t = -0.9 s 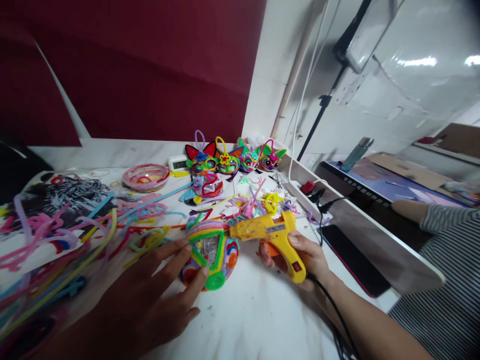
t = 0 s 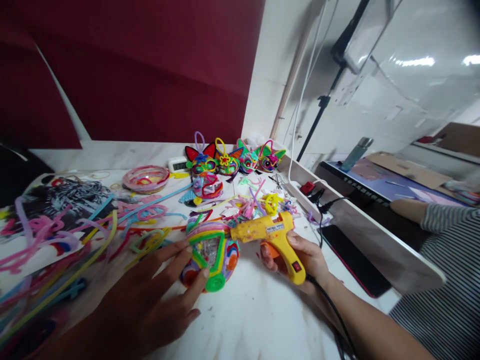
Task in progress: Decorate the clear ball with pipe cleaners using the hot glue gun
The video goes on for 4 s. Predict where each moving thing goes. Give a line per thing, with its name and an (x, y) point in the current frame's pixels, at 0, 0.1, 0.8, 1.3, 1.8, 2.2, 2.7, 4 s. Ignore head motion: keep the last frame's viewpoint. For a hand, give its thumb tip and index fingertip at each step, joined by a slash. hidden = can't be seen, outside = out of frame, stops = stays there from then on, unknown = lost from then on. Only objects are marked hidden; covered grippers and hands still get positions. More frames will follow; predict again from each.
yellow hot glue gun: (275, 234) (275, 234) (277, 235) (277, 236) (275, 235) (276, 237) (309, 280) (244, 345)
right hand: (286, 239)/(272, 244) (286, 240)/(272, 245) (288, 242)/(269, 243) (288, 242)/(270, 244) (286, 242)/(271, 243) (288, 244)/(267, 245) (323, 312)/(310, 275) (238, 267)/(219, 251)

